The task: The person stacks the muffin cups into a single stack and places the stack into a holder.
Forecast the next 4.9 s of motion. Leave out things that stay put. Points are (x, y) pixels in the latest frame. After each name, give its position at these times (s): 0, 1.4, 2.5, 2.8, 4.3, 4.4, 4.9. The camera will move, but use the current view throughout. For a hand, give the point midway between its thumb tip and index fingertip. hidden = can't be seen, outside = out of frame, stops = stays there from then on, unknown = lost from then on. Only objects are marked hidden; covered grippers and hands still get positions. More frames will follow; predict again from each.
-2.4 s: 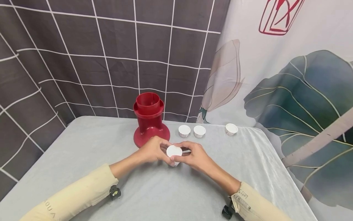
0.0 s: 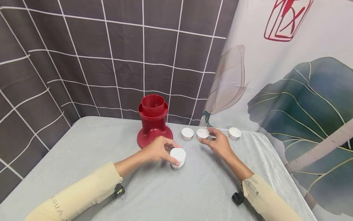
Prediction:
white paper muffin cup: (203, 134) (203, 134) (201, 134) (199, 134) (182, 144) (181, 145) (179, 148)
right hand: (206, 133) (205, 133) (203, 133) (201, 133) (183, 145) (183, 146) (180, 149)

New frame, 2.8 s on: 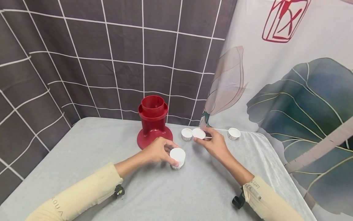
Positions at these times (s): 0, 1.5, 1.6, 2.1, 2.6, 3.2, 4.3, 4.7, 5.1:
white paper muffin cup: (199, 134) (182, 144) (181, 145) (179, 148) (178, 153) stops
right hand: (200, 134) (183, 145) (182, 146) (180, 149) (178, 155) stops

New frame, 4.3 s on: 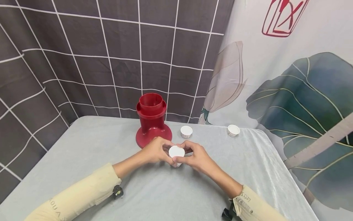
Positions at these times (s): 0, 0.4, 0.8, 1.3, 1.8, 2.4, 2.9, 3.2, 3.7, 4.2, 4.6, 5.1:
right hand: (177, 156) (177, 155) (177, 153) (181, 148) (185, 141) (191, 134) (191, 131) (190, 131) (189, 131) (187, 130) (188, 132) (190, 134)

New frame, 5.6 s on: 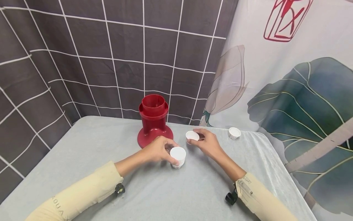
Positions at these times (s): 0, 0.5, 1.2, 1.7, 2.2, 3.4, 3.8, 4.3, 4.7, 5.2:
white paper muffin cup: (192, 136) (190, 138) (183, 143) (180, 149) (178, 152) stops
right hand: (193, 136) (191, 138) (184, 143) (181, 150) (180, 153) (179, 156) (179, 154) (187, 146) (198, 139) (207, 134)

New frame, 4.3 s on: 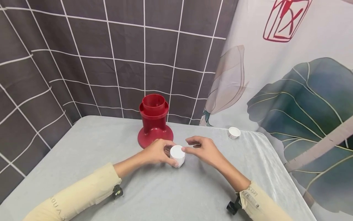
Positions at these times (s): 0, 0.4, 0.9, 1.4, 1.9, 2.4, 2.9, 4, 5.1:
white paper muffin cup: (234, 133) (234, 133) (234, 133) (234, 133) (234, 133) (234, 133) (233, 132) (230, 130) (191, 131)
right hand: (187, 145) (198, 138) (207, 133) (214, 129) (223, 125) (232, 124) (236, 126) (232, 129) (193, 133)

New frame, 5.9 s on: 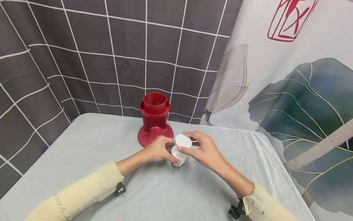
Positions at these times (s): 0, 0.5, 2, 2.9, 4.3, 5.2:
white paper muffin cup: (183, 142) (181, 145) (179, 150) (179, 151) (179, 150) (175, 147)
left hand: (182, 156) (183, 156) (182, 156) (183, 158) (180, 155) (175, 151)
right hand: (182, 142) (180, 146) (179, 151) (181, 153) (183, 153) (180, 152)

